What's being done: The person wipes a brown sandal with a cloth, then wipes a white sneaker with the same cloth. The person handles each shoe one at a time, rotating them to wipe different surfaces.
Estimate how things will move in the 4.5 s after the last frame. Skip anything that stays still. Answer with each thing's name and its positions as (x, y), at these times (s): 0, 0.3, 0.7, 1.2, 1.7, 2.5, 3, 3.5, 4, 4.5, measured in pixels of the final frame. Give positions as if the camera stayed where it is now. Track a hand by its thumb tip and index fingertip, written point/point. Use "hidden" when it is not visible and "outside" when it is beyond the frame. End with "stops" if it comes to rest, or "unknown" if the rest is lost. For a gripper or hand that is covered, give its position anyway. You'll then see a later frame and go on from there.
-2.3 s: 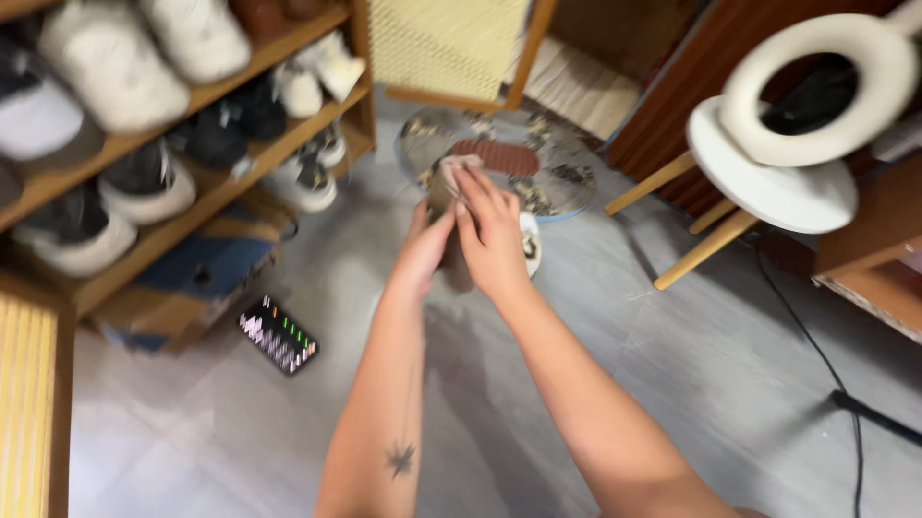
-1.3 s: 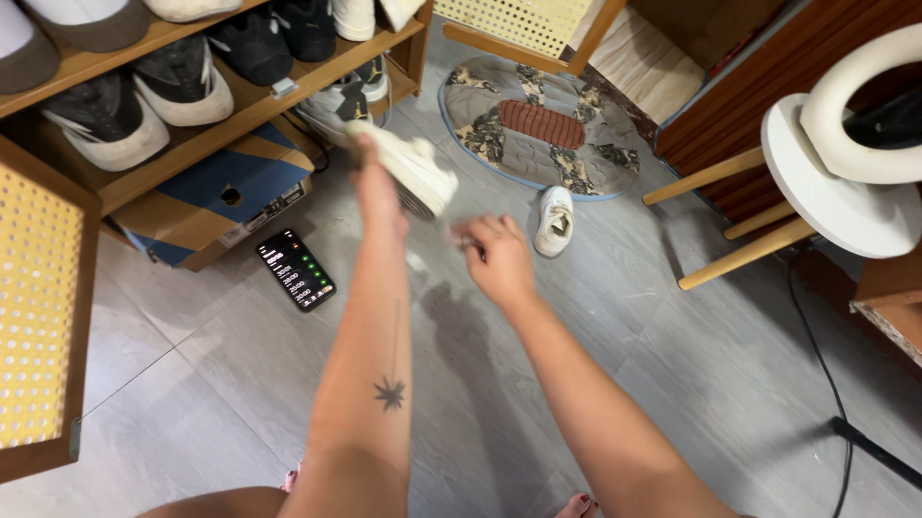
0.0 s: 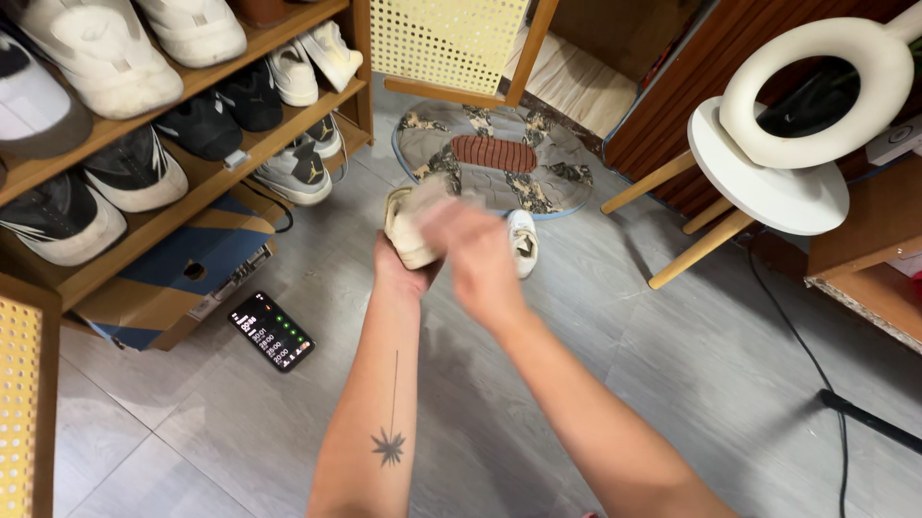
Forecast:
small white sneaker: (409, 230) (428, 225) (425, 224) (428, 221) (425, 232) (446, 232) (446, 246) (370, 216) (434, 230) (497, 245)
grayish-pink cloth: (429, 204) (466, 189) (431, 230) (453, 207) (461, 225) (480, 174) (478, 167) (449, 291) (505, 178) (504, 185)
left hand: (393, 204)/(418, 189) (401, 215)/(430, 195) (399, 224)/(434, 198) (411, 224)/(440, 198) (404, 224)/(432, 197) (402, 190)/(446, 186) (413, 185)/(451, 186) (329, 196)/(361, 177) (481, 196)/(491, 185) (478, 207)/(472, 191)
right hand: (464, 255)/(429, 221) (484, 232)/(462, 182) (454, 244)/(434, 220) (445, 217)/(450, 201) (445, 236)/(443, 221) (483, 228)/(481, 181) (495, 217)/(488, 167) (481, 277)/(451, 259) (497, 203)/(499, 169) (518, 185)/(506, 169)

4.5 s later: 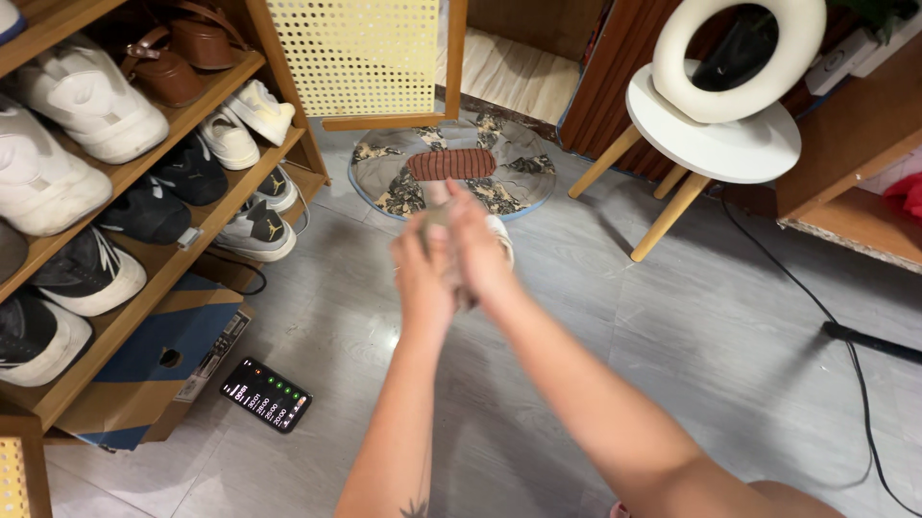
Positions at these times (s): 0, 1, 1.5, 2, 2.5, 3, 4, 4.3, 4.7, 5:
small white sneaker: (449, 262) (423, 247) (371, 246) (422, 272) (417, 267) (413, 273) (380, 277) (413, 267) (347, 263) (373, 230)
grayish-pink cloth: (438, 204) (411, 199) (385, 227) (419, 193) (431, 192) (431, 223) (383, 266) (384, 224) (393, 313) (371, 233)
left hand: (419, 230)/(414, 214) (420, 224)/(408, 205) (345, 219)/(333, 211) (400, 215)/(409, 206) (375, 208)/(395, 208) (382, 206)/(416, 214) (342, 223)/(373, 224) (367, 220)/(369, 226) (299, 231)/(302, 236) (344, 205)/(350, 209)
right hand: (449, 202)/(438, 186) (436, 191)/(415, 187) (403, 229)/(395, 195) (422, 196)/(422, 159) (411, 203)/(430, 176) (428, 205)/(441, 195) (396, 281)/(382, 255) (398, 246)/(397, 224) (399, 306)/(371, 281) (394, 277)/(364, 243)

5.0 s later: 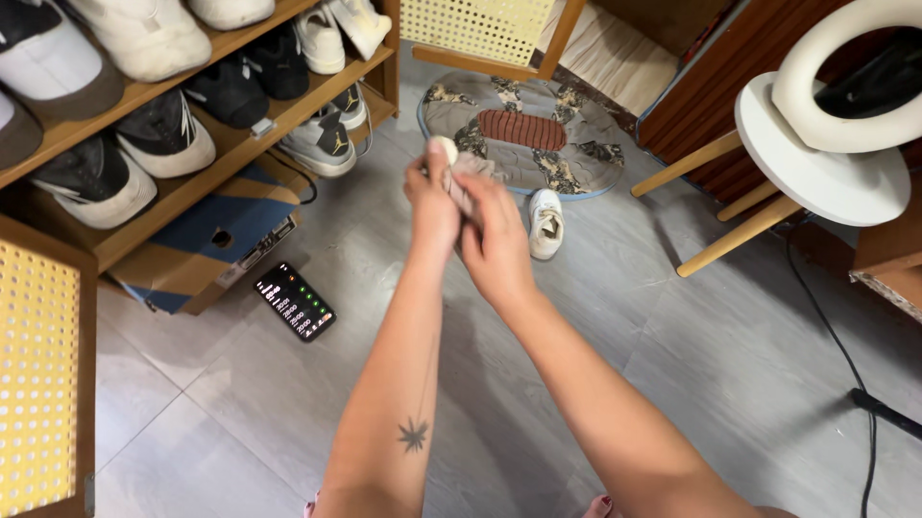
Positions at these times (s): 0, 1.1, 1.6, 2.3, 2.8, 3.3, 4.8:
small white sneaker: (451, 180) (423, 202) (405, 200) (395, 198) (427, 206) (400, 218) (450, 266)
grayish-pink cloth: (468, 177) (503, 232) (449, 277) (447, 267) (456, 224) (453, 230) (449, 196)
left hand: (435, 146)/(432, 154) (399, 147)/(386, 154) (363, 144)/(360, 159) (353, 146)/(357, 162) (397, 155)/(412, 171) (352, 218)/(380, 183) (437, 186)/(451, 196)
right hand: (475, 227)/(461, 184) (499, 247)/(504, 228) (467, 295)/(461, 283) (461, 280)/(453, 260) (460, 268)/(443, 227) (462, 241)/(478, 205) (454, 212)/(445, 184)

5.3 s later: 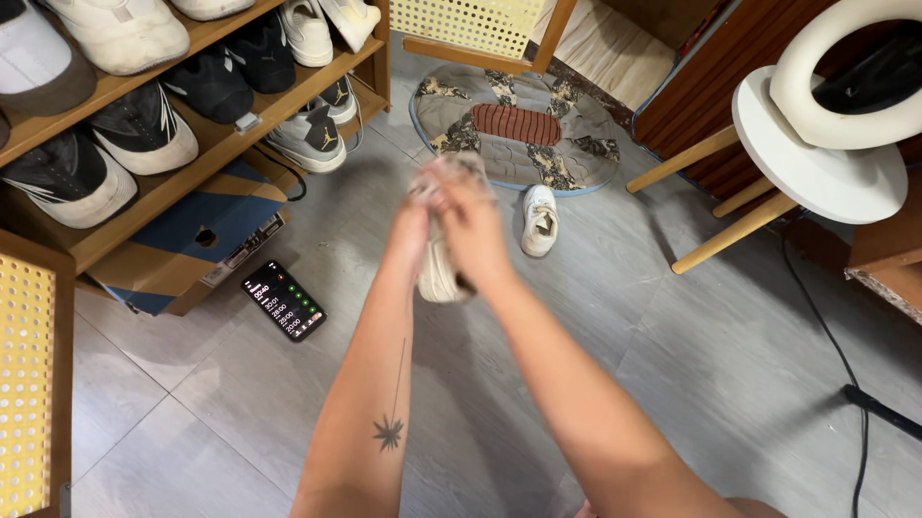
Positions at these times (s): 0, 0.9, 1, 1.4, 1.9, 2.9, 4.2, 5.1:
small white sneaker: (439, 252) (488, 198) (473, 193) (487, 195) (491, 194) (416, 178) (522, 212) (503, 235)
grayish-pink cloth: (449, 178) (527, 220) (543, 202) (482, 209) (549, 188) (446, 202) (568, 158) (505, 162)
left hand: (424, 180)/(445, 180) (488, 212)/(462, 185) (464, 196)/(452, 188) (467, 180)/(463, 194) (476, 194)/(467, 185) (370, 168)/(426, 160) (510, 196)/(491, 168) (487, 183)/(490, 175)
right hand: (443, 203)/(438, 179) (561, 190)/(522, 184) (565, 174)/(551, 165) (485, 211)/(497, 195) (577, 163)/(570, 145) (461, 224)/(463, 177) (555, 166)/(546, 147) (504, 184)/(508, 147)

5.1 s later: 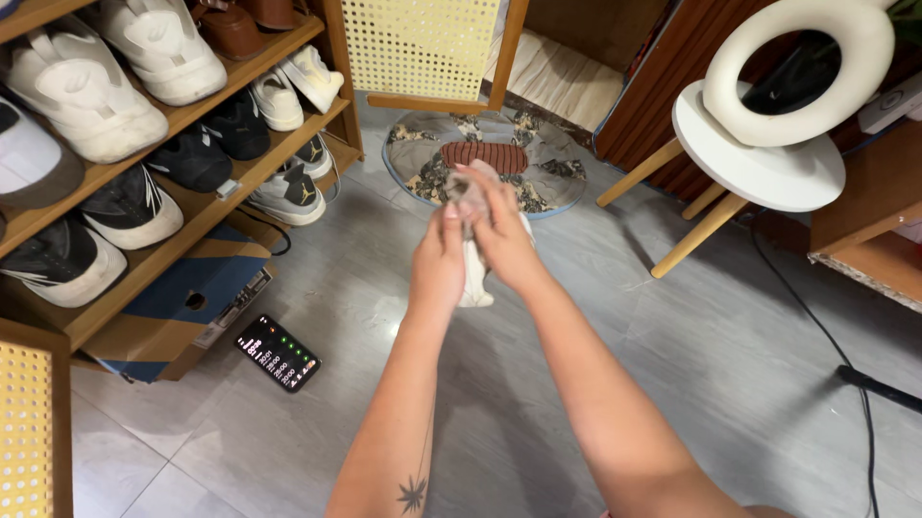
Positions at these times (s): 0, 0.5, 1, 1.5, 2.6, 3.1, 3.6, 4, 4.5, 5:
small white sneaker: (473, 259) (452, 266) (432, 248) (449, 261) (419, 271) (364, 234) (372, 250) (365, 252) (392, 239) (379, 256)
grayish-pink cloth: (467, 191) (446, 218) (460, 192) (471, 207) (433, 209) (431, 247) (416, 236) (372, 258) (415, 246) (411, 260)
left hand: (450, 212)/(455, 205) (418, 209)/(432, 196) (392, 205)/(417, 204) (424, 214)/(443, 223) (386, 221)/(417, 221) (317, 224)/(348, 196) (307, 251)/(344, 218) (331, 229)/(373, 219) (387, 207)/(367, 229) (316, 241)/(359, 228)
right hand: (468, 212)/(468, 177) (459, 219)/(445, 197) (455, 208)/(442, 193) (464, 204)/(456, 172) (454, 230)/(437, 186) (443, 245)/(426, 218) (417, 244)/(413, 219) (393, 282)/(364, 255) (428, 266)/(412, 228) (436, 284)/(406, 265)

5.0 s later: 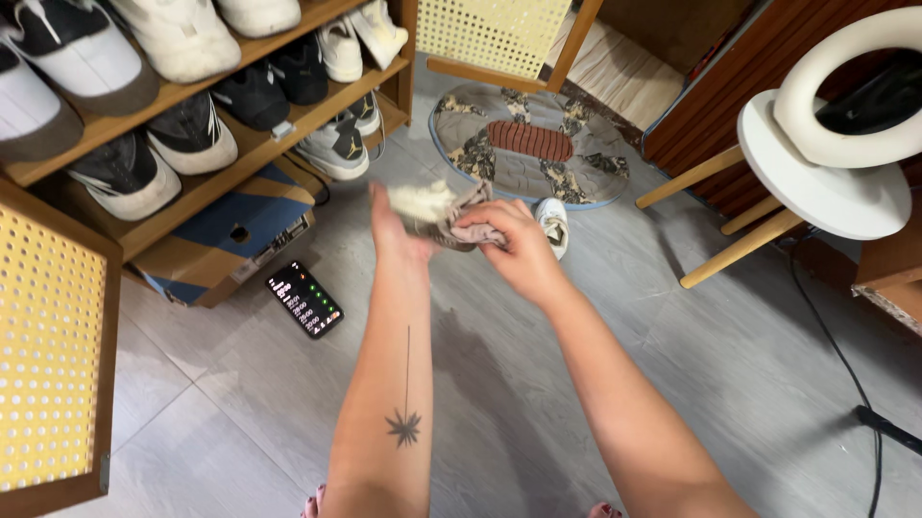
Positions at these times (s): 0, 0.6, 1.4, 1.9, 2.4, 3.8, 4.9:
small white sneaker: (429, 213) (435, 217) outside hidden hidden hidden hidden
small white sneaker: (552, 227) (552, 227) (552, 227) (552, 227) (552, 227) (422, 213) (448, 216)
grayish-pink cloth: (473, 217) (498, 214) outside outside outside (430, 262) (397, 146)
left hand: (373, 187)/(413, 183) (391, 193)/(431, 173) (347, 63)/(407, 62) (372, 97)/(409, 111) (431, 181)/(455, 182) (375, 180)/(386, 196) (410, 167)/(423, 171)
right hand: (491, 246)/(467, 221) (486, 232)/(482, 201) outside unknown

